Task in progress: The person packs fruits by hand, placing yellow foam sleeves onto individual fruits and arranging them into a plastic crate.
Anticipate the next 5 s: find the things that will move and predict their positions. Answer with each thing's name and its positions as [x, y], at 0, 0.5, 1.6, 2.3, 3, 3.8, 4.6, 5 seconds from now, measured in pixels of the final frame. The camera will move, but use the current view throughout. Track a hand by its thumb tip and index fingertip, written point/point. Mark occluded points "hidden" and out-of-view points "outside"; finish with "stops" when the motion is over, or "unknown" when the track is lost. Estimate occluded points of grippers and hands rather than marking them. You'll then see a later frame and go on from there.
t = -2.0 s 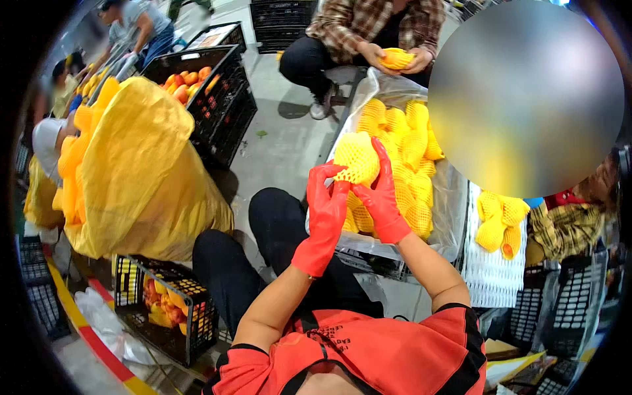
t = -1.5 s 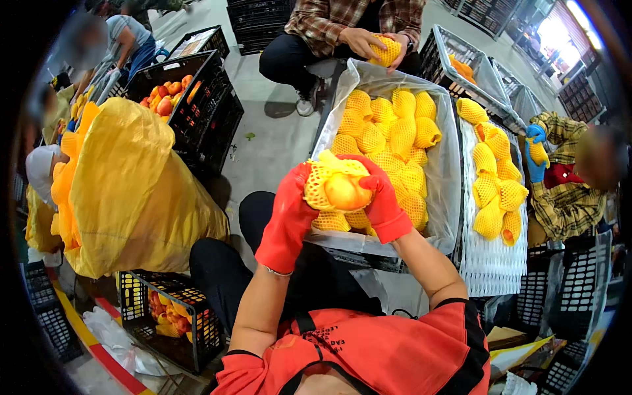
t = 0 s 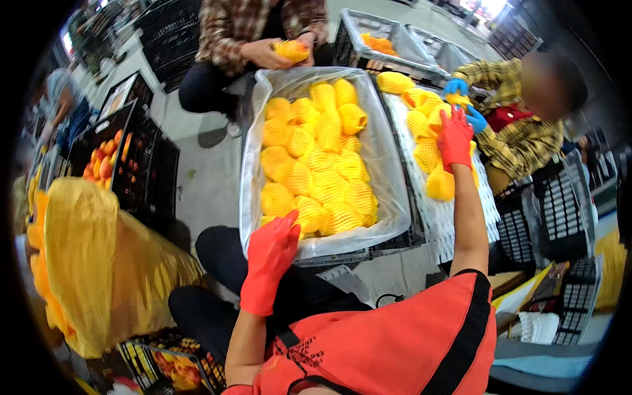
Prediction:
peach in yellow foam net: [443, 118] [431, 128] [431, 128] [431, 128] [431, 128] [431, 128] [431, 128] hidden
peach in yellow foam net: [329, 130] [340, 131] [264, 166] [271, 190] [250, 196] [256, 199] [259, 182] [439, 121]
left hand: [299, 226]/[297, 212] [275, 218]/[273, 205] [260, 193]/[257, 185] [259, 197]/[240, 178] [220, 193]/[223, 185] [232, 174]/[238, 174] [290, 198]/[286, 179] [306, 229]/[309, 213]
right hand: [442, 132]/[443, 111] [327, 123]/[344, 106] [270, 186]/[277, 142] [300, 181]/[276, 171] [268, 195]/[262, 166] [264, 211]/[261, 177] [267, 205]/[273, 159] [438, 124]/[443, 111]

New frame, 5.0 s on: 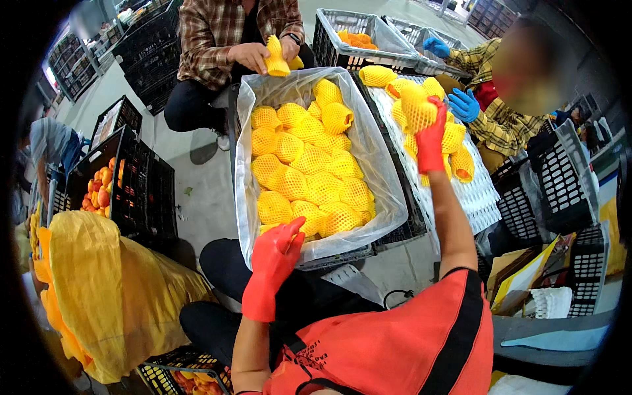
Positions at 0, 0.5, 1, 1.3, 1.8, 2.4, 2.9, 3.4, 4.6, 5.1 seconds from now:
peach in yellow foam net: [419, 109] [400, 117] stops
peach in yellow foam net: [337, 118] [337, 118] [324, 121] [317, 148] [260, 200] [263, 215] [269, 224] [278, 230] [274, 232] [272, 233]
left hand: [301, 235]/[302, 219] [299, 236]/[299, 223] [301, 236]/[301, 222] [299, 226]/[290, 203] [262, 223]/[255, 203] [241, 216]/[245, 207] [262, 211]/[264, 208] [259, 207]/[261, 204] [298, 253]/[280, 242] [297, 251]/[282, 238]
right hand: [419, 111]/[422, 98] [341, 126]/[335, 107] [321, 123]/[330, 104] [318, 140]/[322, 127] [266, 226]/[277, 170] [282, 202]/[275, 180] [274, 243]/[274, 192] [320, 191]/[275, 208] [317, 198]/[273, 196] [321, 198]/[274, 194]

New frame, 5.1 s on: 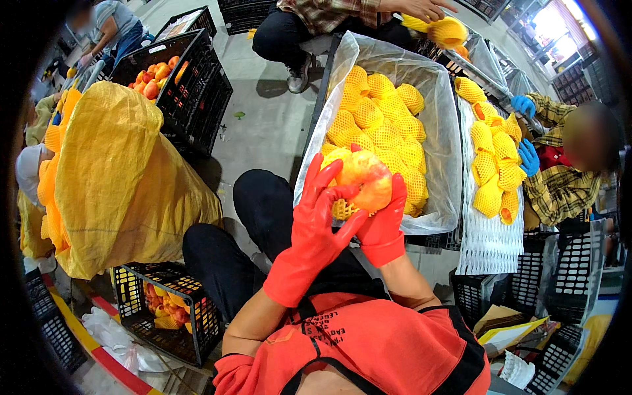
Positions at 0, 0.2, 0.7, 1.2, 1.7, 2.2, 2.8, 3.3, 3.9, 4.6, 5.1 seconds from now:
peach in yellow foam net: [357, 182] [361, 182] [394, 198] [489, 213] [500, 230] stops
peach in yellow foam net: hidden hidden hidden [419, 185] [419, 185] [387, 167] [359, 152] [358, 147] [342, 170] [367, 175] [408, 174]
left hand: [361, 212]/[355, 193] [349, 204]/[341, 189] [375, 188]/[377, 181] [386, 221]/[397, 201] [344, 177]/[346, 168] [347, 181]/[351, 170] [370, 182]/[345, 142] [342, 171]/[339, 148] [315, 146]/[325, 148] [335, 152]/[335, 147] [392, 208]/[402, 181]
right hand: [407, 172]/[358, 148] [411, 172]/[361, 148] [388, 217]/[410, 159] [499, 219]/[496, 201] [499, 226]/[507, 206] [378, 170]/[387, 150] [386, 144]/[368, 136] [344, 173]/[377, 125] [364, 160]/[372, 139] [386, 169]/[389, 141] [407, 171]/[419, 147]

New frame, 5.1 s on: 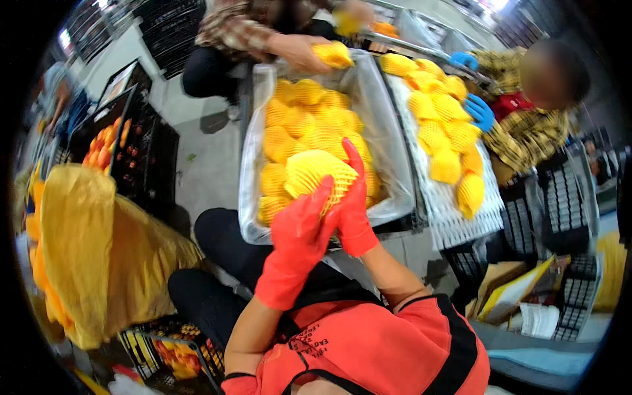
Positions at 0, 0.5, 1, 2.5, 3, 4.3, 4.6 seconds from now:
peach in yellow foam net: [321, 178] [465, 157] [469, 167] stops
peach in yellow foam net: hidden [361, 176] [356, 177] [265, 172] [275, 188] [324, 179] [459, 146]
left hand: [332, 211]/[329, 183] [306, 213]/[308, 198] [272, 197]/[268, 184] [271, 193]/[267, 174] [263, 187]/[265, 178] [332, 224]/[340, 202] [306, 224]/[309, 206]
right hand: [338, 169]/[346, 141] [483, 166]/[487, 149] [358, 173]/[342, 161] [273, 198]/[299, 151] [302, 174]/[304, 158] [368, 155]/[359, 139] [468, 155]/[476, 153]

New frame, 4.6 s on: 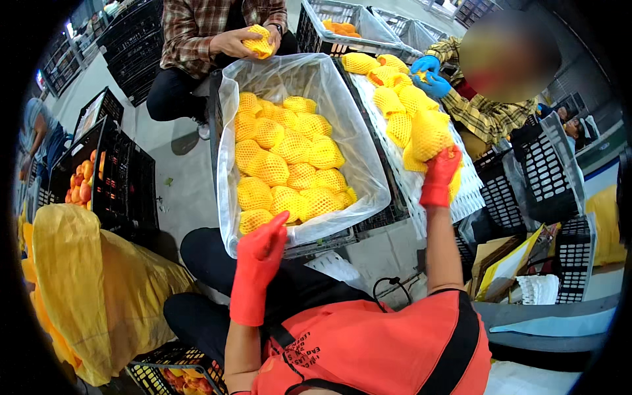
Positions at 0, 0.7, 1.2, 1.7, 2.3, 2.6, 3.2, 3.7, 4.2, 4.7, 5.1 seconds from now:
peach in yellow foam net: [431, 136] [461, 156] stops
peach in yellow foam net: [325, 153] [325, 153] [326, 153] [311, 157] [250, 183] [262, 179] [267, 189] [266, 201] [270, 197] [293, 200] [295, 199]
left hand: [287, 233]/[288, 214] [278, 227]/[279, 208] [276, 215]/[274, 199] [275, 216]/[270, 197] [256, 202]/[235, 182] [259, 203]/[252, 196] [250, 199]/[245, 194] [247, 194]/[243, 187] [260, 190]/[255, 181] [254, 184]/[250, 182] [264, 192]/[263, 185]
right hand: [442, 143]/[450, 141] [479, 145]/[481, 145] [327, 154]/[327, 142] [310, 149]/[321, 131] [270, 206]/[276, 166] [267, 206]/[282, 168] [267, 205]/[279, 167] [280, 192]/[285, 165] [265, 205]/[269, 174] [319, 173]/[281, 166] [328, 163]/[283, 165]

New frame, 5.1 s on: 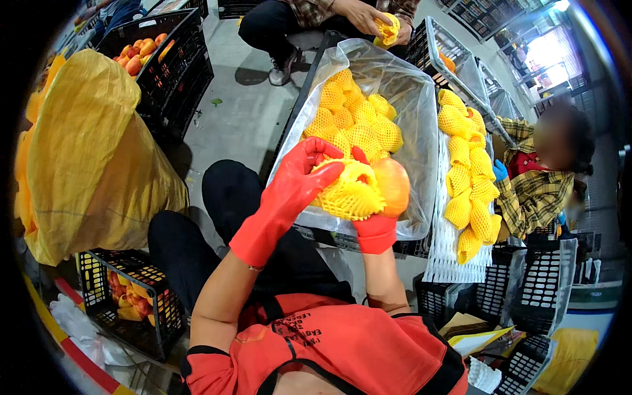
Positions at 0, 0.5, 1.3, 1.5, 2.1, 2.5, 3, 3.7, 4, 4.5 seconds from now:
peach in yellow foam net: [363, 189] [357, 174] [505, 216] [493, 212] [501, 226] stops
peach in yellow foam net: [330, 145] [330, 145] [330, 145] [330, 145] [330, 145] [330, 146] [333, 160] [326, 150] [318, 139] [336, 142]
left hand: [340, 167]/[339, 160] [333, 215]/[364, 195] [319, 195]/[330, 183] [319, 196]/[331, 184] [318, 184]/[322, 169] [321, 189]/[325, 172] [342, 187]/[326, 134] [328, 173]/[306, 123] [308, 164]/[313, 126] [318, 170]/[323, 132]
right hand: [400, 173]/[358, 151] [357, 177]/[386, 149] [509, 217]/[516, 212] [500, 215]/[510, 212] [350, 159]/[353, 142] [322, 160]/[332, 135] [347, 136]/[329, 133] [322, 174]/[345, 141] [311, 176]/[340, 141] [326, 161]/[349, 141]

